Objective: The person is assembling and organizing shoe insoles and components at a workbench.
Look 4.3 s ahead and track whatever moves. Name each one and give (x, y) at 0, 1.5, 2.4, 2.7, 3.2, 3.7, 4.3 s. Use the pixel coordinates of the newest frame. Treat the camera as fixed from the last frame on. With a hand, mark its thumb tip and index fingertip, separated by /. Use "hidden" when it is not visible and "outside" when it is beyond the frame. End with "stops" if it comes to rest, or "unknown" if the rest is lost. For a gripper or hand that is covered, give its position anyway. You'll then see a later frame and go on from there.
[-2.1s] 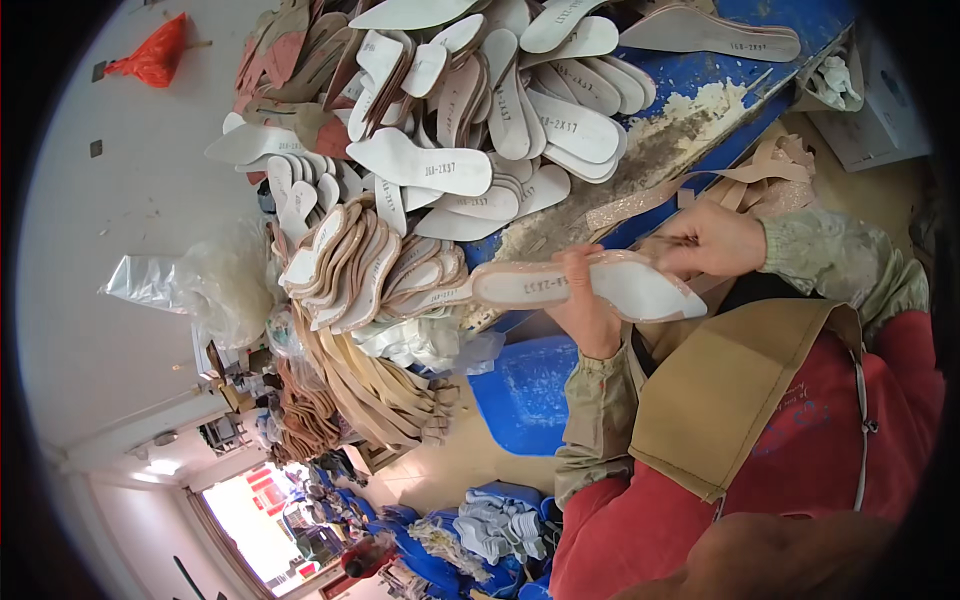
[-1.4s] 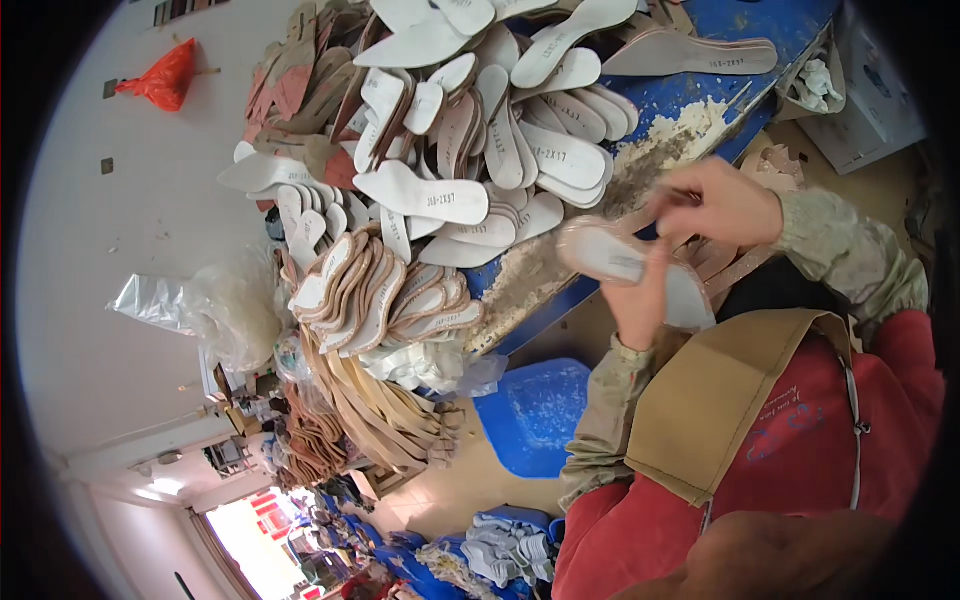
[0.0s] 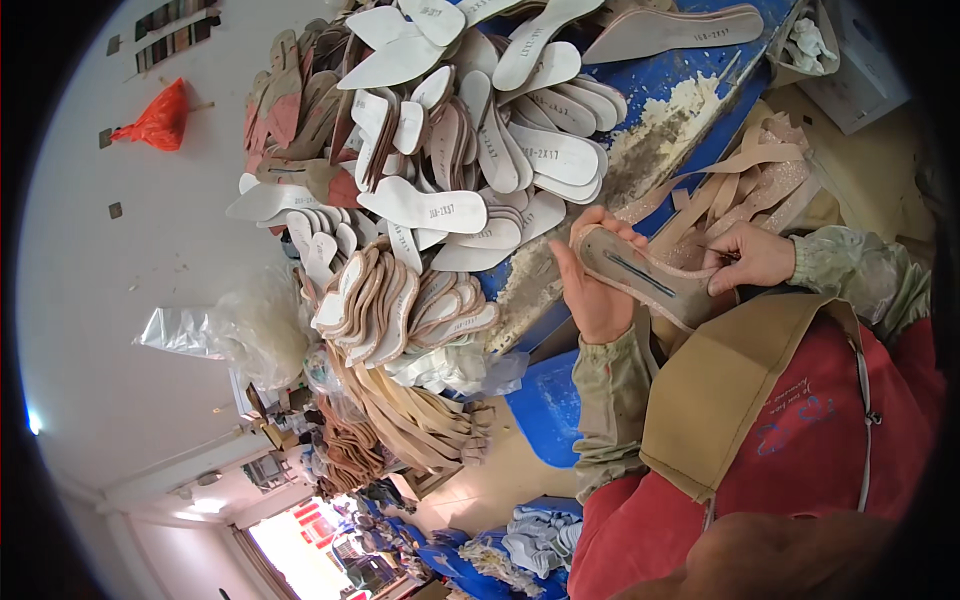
white insole with glitter trim: (648, 279) (697, 179) (453, 253) stops
white pointed insole: (423, 207) (423, 207) (423, 207) (423, 207) (588, 148) (592, 136) (667, 88)
glittery pink trim strip: (653, 198) (653, 198) (663, 153) (672, 138) (726, 85) (653, 176) (674, 139)
small metal snips: (720, 255) (736, 147) (700, 121) (686, 111) (735, 20) (685, 87) hidden
left hand: (602, 208)/(624, 200) (662, 154)/(677, 151) (496, 240)/(467, 234) (532, 196)/(497, 183) (603, 133)/(586, 118) (559, 169)/(529, 172) (651, 91)/(632, 86)
right hand: (716, 242)/(719, 239) (735, 170)/(737, 168) (668, 124)/(655, 121) (690, 120)/(681, 117) (721, 43)/(719, 45) (669, 103)/(665, 106) (694, 47)/(688, 49)

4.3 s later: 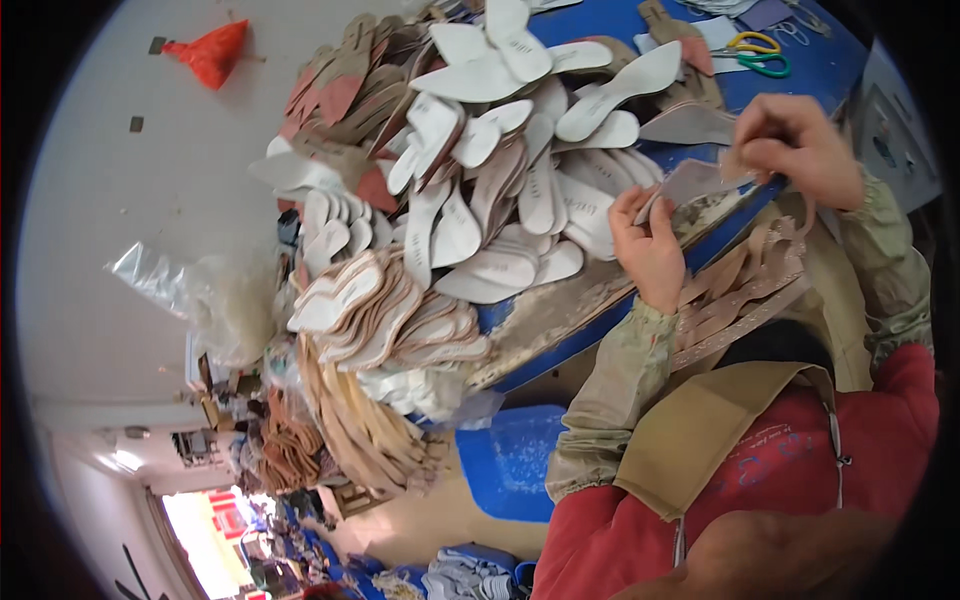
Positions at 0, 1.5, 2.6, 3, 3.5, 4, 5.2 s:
white pointed insole: (690, 183) (726, 178) (736, 170) (744, 167) (702, 135) (672, 177) (666, 296)
glittery pink trim strip: (738, 165) (721, 150) (790, 137) (800, 140) (776, 79) (765, 129) (787, 260)
small metal snips: hidden (743, 114) (783, 122) (796, 134) (803, 98) (787, 153) (819, 240)
left hand: (654, 206)/(633, 191) (702, 173)/(695, 166) (769, 150)/(769, 139) (768, 153)/(769, 142) (754, 137)/(726, 92) (757, 146)/(748, 126) (759, 294)/(745, 274)
right hand: (749, 152)/(739, 151) (736, 141)/(732, 142) (787, 143)/(790, 137) (785, 153)/(790, 146) (789, 121)/(790, 114) (774, 165)/(777, 158) (815, 255)/(804, 255)

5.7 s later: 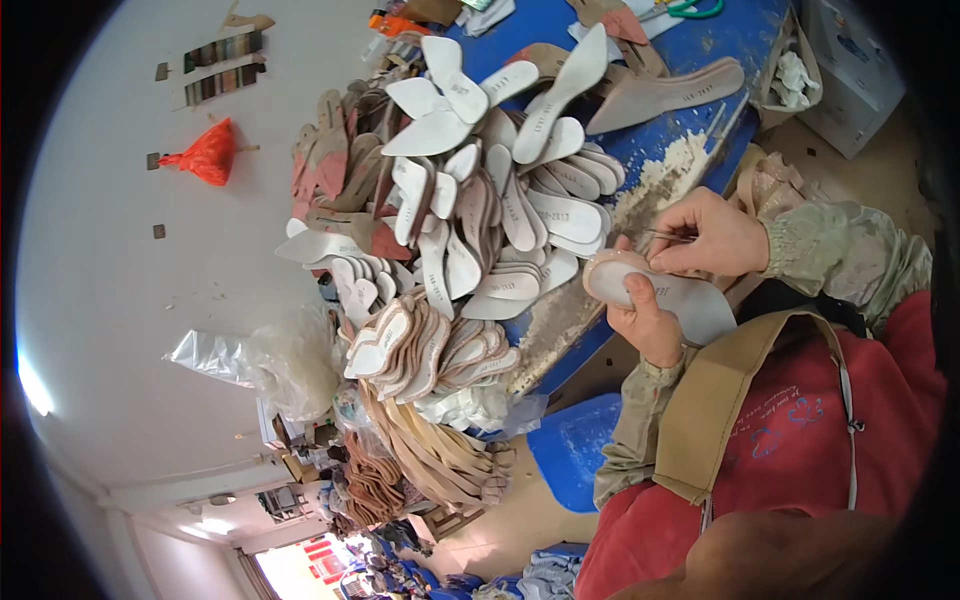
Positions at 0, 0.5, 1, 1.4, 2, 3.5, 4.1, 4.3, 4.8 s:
white pointed insole: (660, 292) (648, 306) (594, 301) (568, 328) (561, 318) (564, 324) (603, 314) (583, 314) (644, 298)
glittery pink trim strip: (615, 258) (629, 287) (630, 270) (606, 277) (602, 279) (587, 296) (573, 290) (550, 297) (599, 283)
small metal snips: (674, 235) (702, 267) (694, 253) (686, 253) (645, 277) (653, 245) (625, 280) (647, 285) (609, 248)
left hand: (632, 265)/(629, 254) (666, 279)/(658, 269) (588, 270)/(578, 267) (597, 300)/(594, 260) (547, 308)/(547, 291) (562, 310)/(563, 288) (589, 288)/(594, 284) (563, 290)/(570, 288) (660, 287)/(653, 276)
right hand: (664, 269)/(664, 269) (692, 282)/(692, 281) (688, 282)/(688, 284) (680, 284)/(686, 288) (652, 272)/(647, 277) (648, 272)/(651, 278) (630, 292)/(644, 286) (641, 304)/(654, 303) (606, 269)/(610, 263)

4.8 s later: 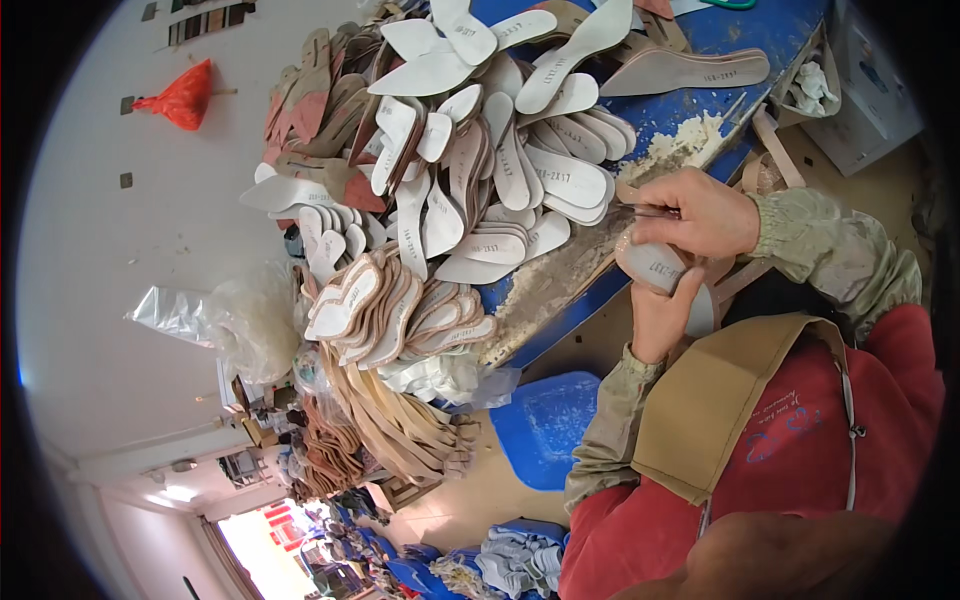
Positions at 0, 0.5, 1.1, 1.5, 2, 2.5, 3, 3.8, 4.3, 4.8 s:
white pointed insole: (667, 277) (658, 294) (653, 311) (645, 308) (593, 302) (347, 297) (401, 299) (429, 367) (429, 373) (415, 384)
glittery pink trim strip: (624, 252) (617, 259) (637, 316) (636, 322) (558, 268) hidden hidden hidden hidden hidden
small metal snips: (654, 211) (655, 245) (701, 274) (705, 275) (698, 268) (756, 188) hidden (721, 237) hidden hidden
bunch of glittery pink strips: (758, 187) (758, 187) (758, 187) (758, 187) (758, 187) (758, 187) (731, 256) (684, 275) (674, 289) (674, 289)
left hand: (693, 267)/(684, 254) (600, 271)/(615, 242) (569, 273)/(610, 266) (570, 278)/(612, 256) (563, 296)/(590, 263) (378, 297)/(349, 272) (648, 322)/(642, 304) (459, 342)/(419, 354) (442, 371)/(418, 370) (420, 393)/(399, 389)
right hand: (649, 235)/(651, 229) (647, 271)/(655, 269) (699, 299)/(693, 295) (702, 308)/(700, 306) (685, 290)/(692, 291) (738, 201)/(740, 203) (893, 132)/(893, 138) (709, 248)/(707, 249) (479, 346)/(436, 343) (416, 362)/(397, 368)

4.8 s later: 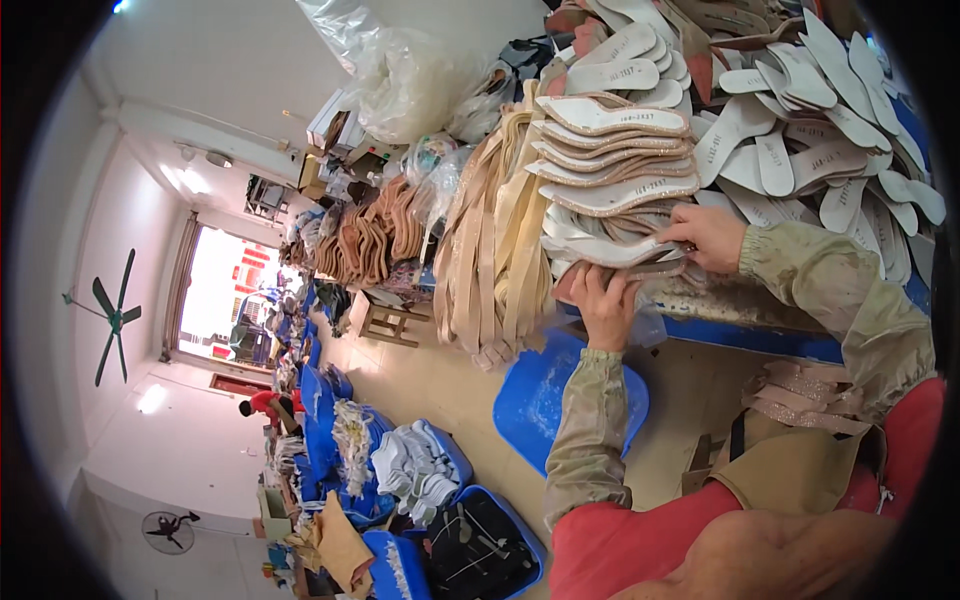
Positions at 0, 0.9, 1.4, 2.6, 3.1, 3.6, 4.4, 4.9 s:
white pointed insole: (618, 270) (589, 252) (625, 109) (644, 108) stops
glittery pink trim strip: hidden hidden hidden hidden hidden hidden (837, 376) (728, 377)
bunch of glittery pink strips: (802, 397) (802, 397) (802, 397) (831, 397) (853, 383) (848, 392) (907, 408) (907, 408)
left hand: (634, 284)/(627, 261) (554, 295)/(520, 272) (694, 368)/(693, 355) (770, 393)/(767, 392) (837, 427)/(830, 423) (800, 399)/(796, 391) (811, 321)/(819, 313) (643, 349)/(651, 334)
right hand: (688, 254)/(668, 240) (649, 242)/(634, 233) (691, 160)/(682, 159) unknown

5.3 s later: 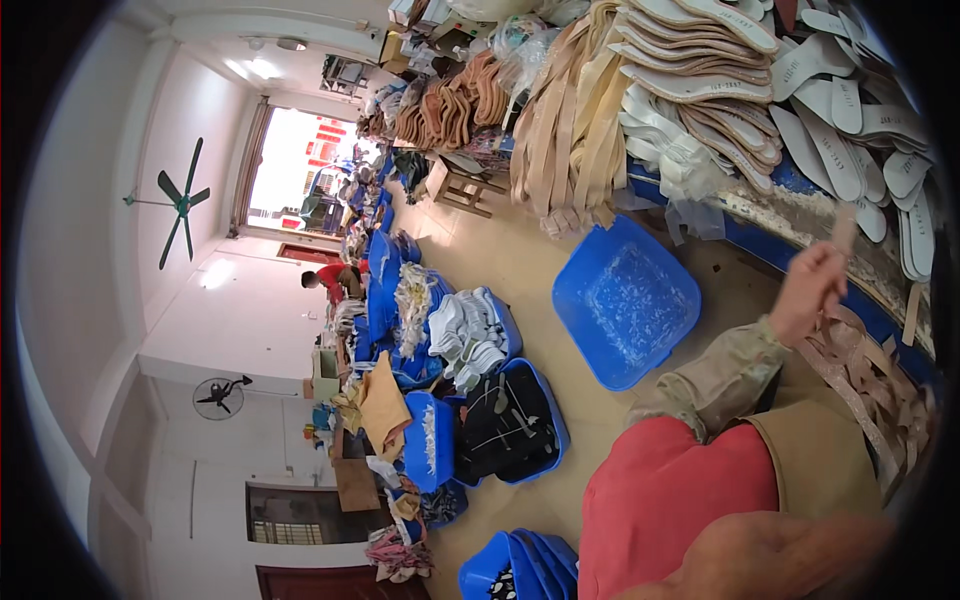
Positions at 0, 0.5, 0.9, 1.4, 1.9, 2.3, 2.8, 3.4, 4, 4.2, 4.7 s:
glittery pink trim strip: (840, 247) (915, 324) hidden hidden hidden hidden hidden hidden hidden hidden hidden
left hand: (834, 256)/(837, 250) (907, 333)/(908, 338) (920, 398)/(920, 399) unknown

